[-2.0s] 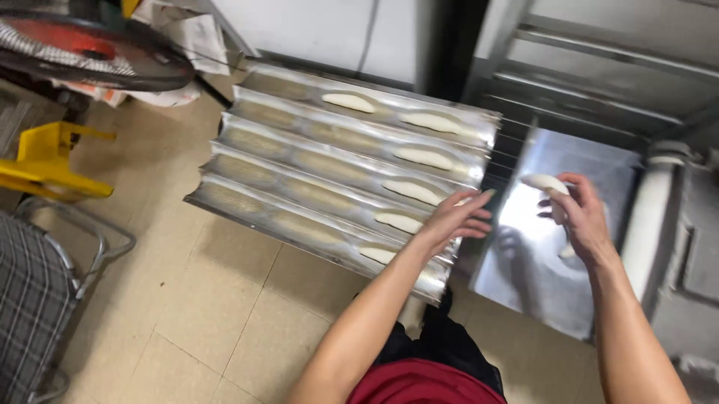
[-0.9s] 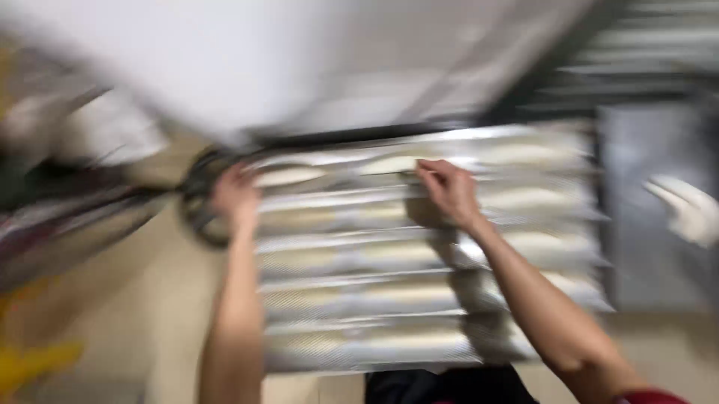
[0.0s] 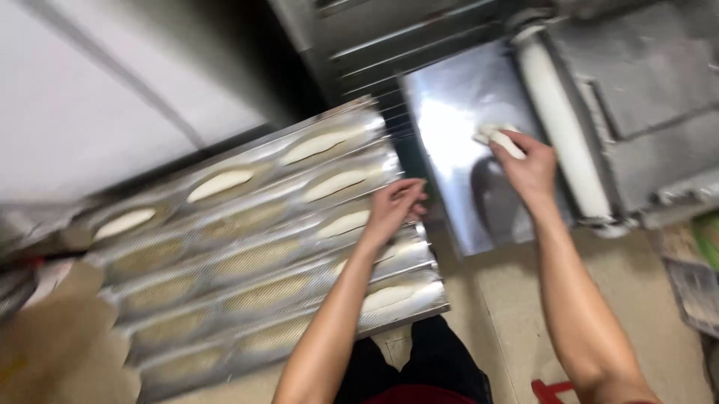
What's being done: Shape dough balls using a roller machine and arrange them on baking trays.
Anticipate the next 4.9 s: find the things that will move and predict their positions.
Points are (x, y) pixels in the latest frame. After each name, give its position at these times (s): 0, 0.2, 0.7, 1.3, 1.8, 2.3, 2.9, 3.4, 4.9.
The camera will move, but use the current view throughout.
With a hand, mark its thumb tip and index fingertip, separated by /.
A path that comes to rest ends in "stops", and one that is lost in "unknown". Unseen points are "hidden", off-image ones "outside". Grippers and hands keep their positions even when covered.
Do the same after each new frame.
shaped dough log: (504, 143) (392, 182) (234, 224) (243, 219) stops
shaped dough log: hidden hidden hidden (507, 148) (405, 195) (248, 256) (256, 256) stops
shaped dough log: hidden hidden hidden hidden hidden hidden (502, 137) (375, 237) (277, 288)
left hand: (417, 187)/(421, 182) (348, 183)/(361, 176) (224, 222)/(223, 223) (338, 197)/(338, 192) (371, 207)/(372, 194) (235, 257)/(237, 254) (334, 222)/(331, 214) (341, 247)/(346, 232) (412, 217)/(412, 208)
right hand: (493, 145)/(502, 133) (391, 195)/(388, 177) (247, 223)/(243, 212) (505, 160)/(523, 149) (410, 205)/(410, 193) (261, 261)/(258, 246) (500, 153)/(515, 137) (384, 257)/(369, 240) (459, 191)/(459, 166)

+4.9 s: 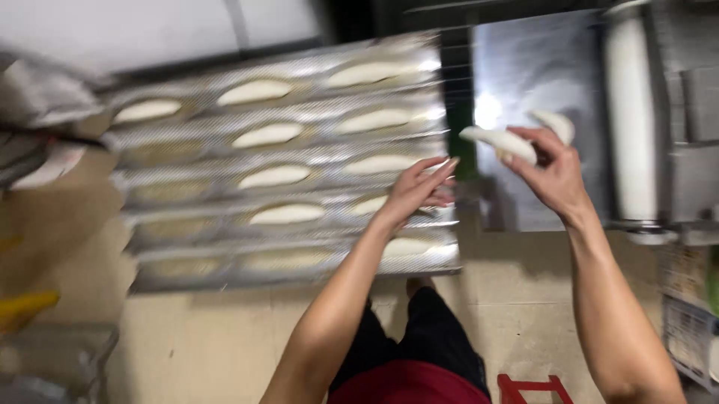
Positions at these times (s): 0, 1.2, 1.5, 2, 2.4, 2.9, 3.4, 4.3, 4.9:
shaped dough log: (501, 141) (285, 261) (285, 261) (285, 261) (285, 261) (285, 261) hidden hidden hidden
shaped dough log: (556, 123) (551, 125) (510, 113) (148, 162) (90, 153) (117, 166) hidden hidden hidden
left hand: (447, 169)/(447, 163) (382, 176)/(380, 168) (428, 144)/(424, 134) (172, 148)/(185, 149) (121, 148)/(110, 146) (328, 163)/(332, 146) outside outside outside
right hand: (507, 151)/(515, 125) (547, 141)/(564, 129) (529, 124)/(520, 111) (188, 165)/(190, 149) (150, 153)/(145, 140) (408, 165)/(411, 143) outside outside outside

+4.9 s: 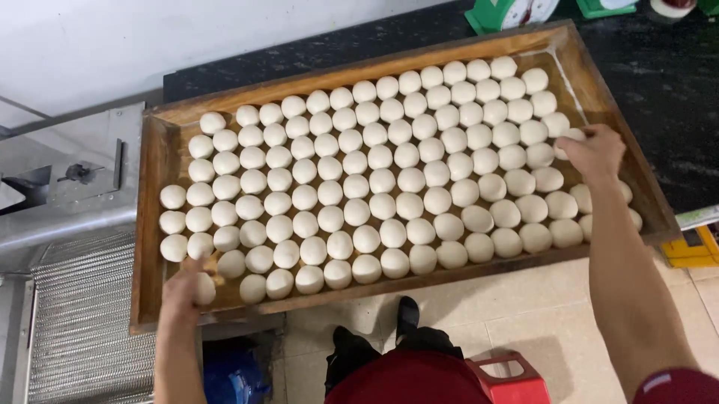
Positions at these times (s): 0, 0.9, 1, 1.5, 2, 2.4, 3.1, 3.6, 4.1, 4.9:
round dough ball: (570, 143) outside outside hidden hidden hidden hidden hidden hidden hidden
round dough ball: (200, 246) (17, 250) (13, 252) outside hidden hidden hidden hidden hidden hidden
round dough ball: (202, 288) (33, 282) (29, 281) (25, 228) outside outside hidden hidden hidden hidden
round dough ball: hidden hidden hidden hidden hidden hidden (510, 120) (540, 119) (345, 88) hidden
round dough ball: hidden hidden hidden hidden hidden hidden (199, 249) (199, 249) (198, 246) outside
round dough ball: hidden hidden hidden hidden hidden hidden (169, 243) (170, 279) (180, 257) (11, 252)
left hand: (184, 251)/(202, 256) (10, 262)/(15, 246) outside/(10, 248) outside/(7, 203) outside/(8, 197) outside/(18, 223) (180, 246)/(164, 234) (180, 262)/(175, 256) (196, 244)/(192, 241) outside
right hand: (560, 142)/(583, 134) (25, 191)/(9, 163) outside outside outside outside (420, 111)/(433, 101) (537, 122)/(560, 121) (383, 77)/(376, 77) outside/(0, 187)

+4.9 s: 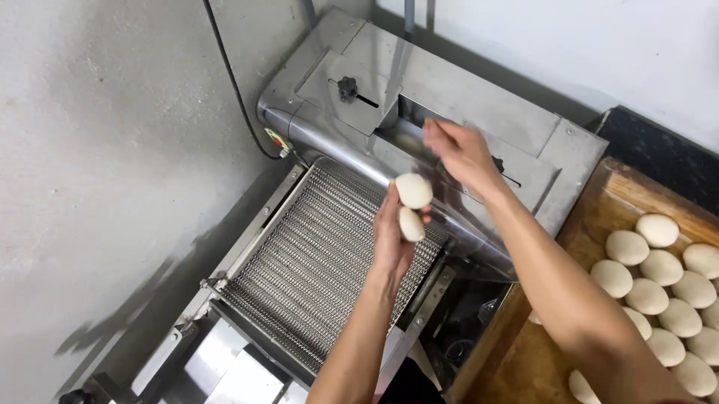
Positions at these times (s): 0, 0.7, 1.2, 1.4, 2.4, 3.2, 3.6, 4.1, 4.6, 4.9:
round dough ball: (410, 224) (429, 167) (408, 145) hidden hidden hidden hidden hidden hidden hidden
left hand: (392, 185)/(416, 178) (385, 166)/(417, 145) (347, 240)/(378, 217) (309, 287)/(344, 262) outside outside outside outside outside outside
right hand: (428, 128)/(425, 130) (422, 180)/(426, 149) (466, 133)/(470, 113) (503, 185)/(501, 166) outside outside outside outside outside outside

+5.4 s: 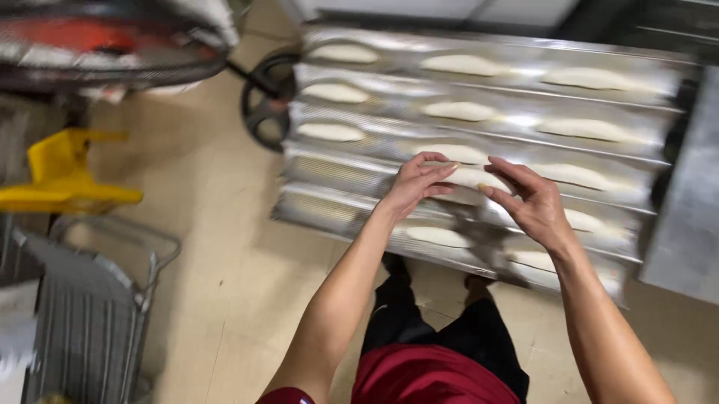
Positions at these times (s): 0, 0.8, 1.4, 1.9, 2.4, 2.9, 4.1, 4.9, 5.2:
shaped dough log: (472, 177) (321, 167) (321, 167) (321, 167) (321, 167) (321, 167) hidden hidden hidden
shaped dough log: hidden hidden outside (567, 211) (312, 209) (296, 233) hidden hidden hidden
left hand: (446, 167)/(447, 160) (300, 160)/(298, 154) (571, 185)/(571, 178) (536, 192)/(541, 183) (308, 193)/(307, 193) (264, 286)/(267, 276) outside outside outside
right hand: (486, 190)/(489, 160) (445, 166)/(445, 144) outside (573, 230)/(570, 203) (327, 220)/(325, 206) (310, 262)/(306, 252) outside outside outside

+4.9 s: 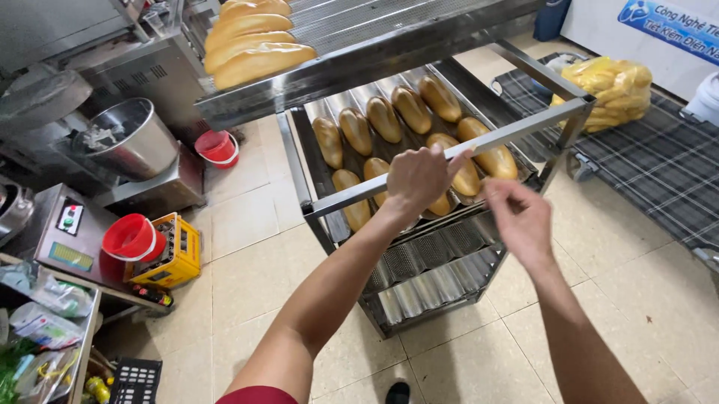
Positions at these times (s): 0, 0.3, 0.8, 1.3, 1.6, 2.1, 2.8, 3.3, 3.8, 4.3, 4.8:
metal tray rack: (421, 191) (414, 205) (395, 185) (395, 185) (395, 185) (395, 185) (395, 185) (395, 185) (395, 185) (395, 185) hidden
perforated baguette tray: (433, 247) (433, 247) (433, 247) (433, 247) (433, 247) (432, 254) (426, 263) (422, 265) (458, 303) outside outside
left hand: (469, 155)/(433, 178) (457, 167)/(445, 169) (345, 161)/(346, 154) (390, 254)/(389, 234) (390, 244)/(389, 224) (394, 256)/(401, 245) (353, 273)/(359, 284) (346, 272)/(340, 278) (358, 289)/(355, 302) outside outside
right hand: (485, 196)/(478, 193) (505, 160)/(500, 160) (456, 192)/(460, 198) (412, 206)/(433, 190) (410, 203)/(437, 190) (463, 223)/(461, 221) (463, 259)/(451, 263) (458, 259)/(459, 264) (509, 386)/(506, 379) outside unknown

